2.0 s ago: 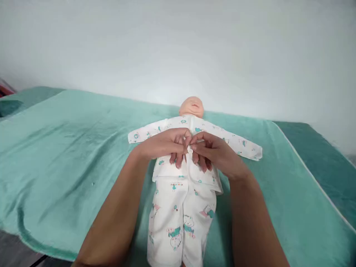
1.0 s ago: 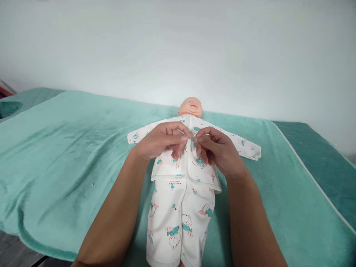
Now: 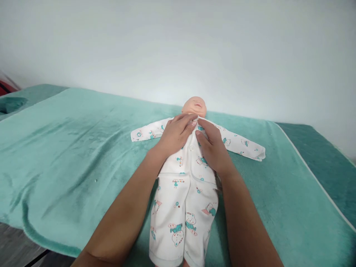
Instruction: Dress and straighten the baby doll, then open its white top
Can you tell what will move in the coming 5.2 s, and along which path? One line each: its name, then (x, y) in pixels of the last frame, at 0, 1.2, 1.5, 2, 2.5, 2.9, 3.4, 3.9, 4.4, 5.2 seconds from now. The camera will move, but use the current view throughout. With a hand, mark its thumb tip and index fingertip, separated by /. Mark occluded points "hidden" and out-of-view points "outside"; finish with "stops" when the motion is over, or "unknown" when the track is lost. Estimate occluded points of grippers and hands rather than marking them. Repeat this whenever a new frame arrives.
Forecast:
left hand: (195, 121)/(200, 118) (155, 136)/(153, 122) (134, 136)/(135, 126) (127, 134)/(132, 122) (130, 130)/(129, 124) (132, 129)/(132, 128) (131, 130)/(132, 130) (129, 130)/(126, 125) (131, 144)/(132, 139) (143, 209)/(152, 203)
right hand: (198, 131)/(194, 120) (220, 138)/(223, 129) (242, 151)/(248, 143) (241, 150)/(248, 142) (248, 150)/(251, 143) (254, 152)/(258, 143) (259, 151)/(264, 142) (259, 151)/(259, 142) (218, 176)/(216, 177) (203, 256)/(200, 254)

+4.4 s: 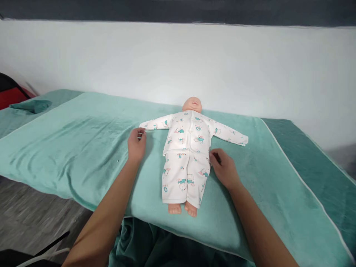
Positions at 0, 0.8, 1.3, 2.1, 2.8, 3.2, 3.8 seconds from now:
white printed baby pants: (186, 177) (185, 177) (186, 179) (187, 178) (186, 176) (186, 178) (189, 170)
left hand: (144, 133)/(145, 130) (157, 177)/(163, 175) (156, 179)/(163, 175) (163, 197)/(164, 184) (159, 199)/(158, 199) (152, 161)/(154, 157) (179, 134)/(177, 125)
right hand: (211, 153)/(210, 155) (200, 201)/(198, 200) (207, 208)/(207, 205) (192, 214)/(191, 204) (183, 207)/(178, 208) (216, 152)/(220, 149) (208, 140)/(205, 134)

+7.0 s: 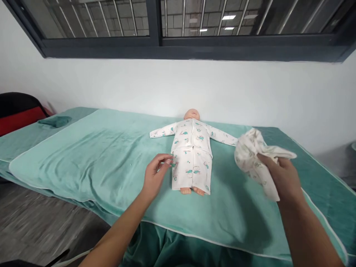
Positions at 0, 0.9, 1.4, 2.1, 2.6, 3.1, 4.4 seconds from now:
crumpled cream garment: (257, 157) (237, 144) stops
left hand: (169, 160)/(172, 157) (191, 121)/(195, 119) stops
right hand: (257, 153)/(257, 157) (197, 120)/(195, 120) (197, 121)/(195, 120) (198, 121)/(195, 120) (198, 122)/(196, 120) (197, 122)/(194, 116) (196, 121)/(193, 118)

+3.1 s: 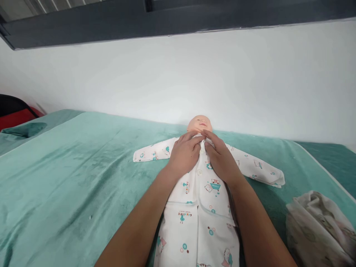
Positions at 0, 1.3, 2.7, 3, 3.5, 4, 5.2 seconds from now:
left hand: (196, 143)/(206, 138) (196, 141)/(204, 136) (200, 151)/(198, 154) (201, 150)/(197, 154) (198, 152)/(197, 153) (199, 149)/(201, 153) (200, 174)/(196, 173)
right hand: (207, 142)/(201, 130) (205, 142)/(200, 133) (209, 139)/(208, 152) (207, 141)/(206, 156) (204, 143)/(204, 156) (204, 142)/(203, 155) (206, 141)/(203, 146)

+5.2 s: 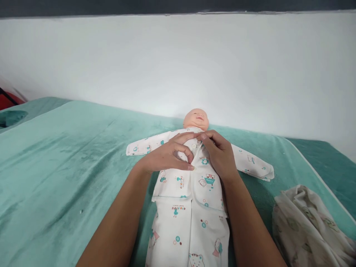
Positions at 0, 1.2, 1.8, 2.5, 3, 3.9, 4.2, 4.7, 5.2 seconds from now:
white printed baby top: (194, 163) (193, 165) (194, 165) (194, 165) (200, 165) (194, 161) (194, 159) (193, 154) (189, 155)
left hand: (196, 169)/(191, 167) (192, 171)/(188, 172) (194, 169)/(193, 171) (196, 168)/(189, 169) (195, 160)/(199, 154) (183, 149)/(173, 158) (166, 143)/(155, 149) (143, 141)/(148, 138) (163, 144)/(170, 133)
right hand: (203, 135)/(200, 141) (200, 167)/(201, 153) (197, 169)/(200, 152) (204, 165)/(207, 165) unknown

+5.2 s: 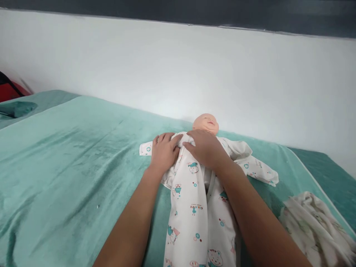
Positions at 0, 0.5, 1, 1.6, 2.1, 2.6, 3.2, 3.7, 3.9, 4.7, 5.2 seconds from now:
baby doll: (202, 177) (204, 175) (207, 176) (222, 178) (208, 178) (202, 176) (202, 176) (199, 174) (194, 174) (188, 171) (192, 175)
white printed baby top: (201, 158) (201, 155) (201, 157) (183, 166) (192, 161) (203, 162) (226, 166) (231, 171) (232, 168) (232, 175) (233, 178)
white printed baby pants: (202, 224) (202, 224) (202, 224) (218, 221) (210, 218) (204, 225) (204, 225) (204, 225) (204, 225) (195, 226) (198, 225)
left hand: (176, 146)/(182, 135) (167, 140)/(168, 136) (166, 140)/(166, 139) (158, 144)/(161, 140) (162, 144)/(168, 134) (155, 144)/(159, 133) (229, 152)/(223, 151) (229, 157)/(229, 155) (225, 151)/(227, 149) (216, 141)/(222, 137) (221, 147)/(221, 145)
right hand: (188, 142)/(188, 139) (180, 146)/(184, 141) (176, 146)/(178, 142) (193, 137)/(195, 138) (182, 138)/(178, 135) (239, 161)/(235, 147) (239, 153)/(235, 150) (243, 156)/(236, 151) (247, 156)/(239, 152) (255, 157)/(259, 151) (255, 151)/(255, 146)

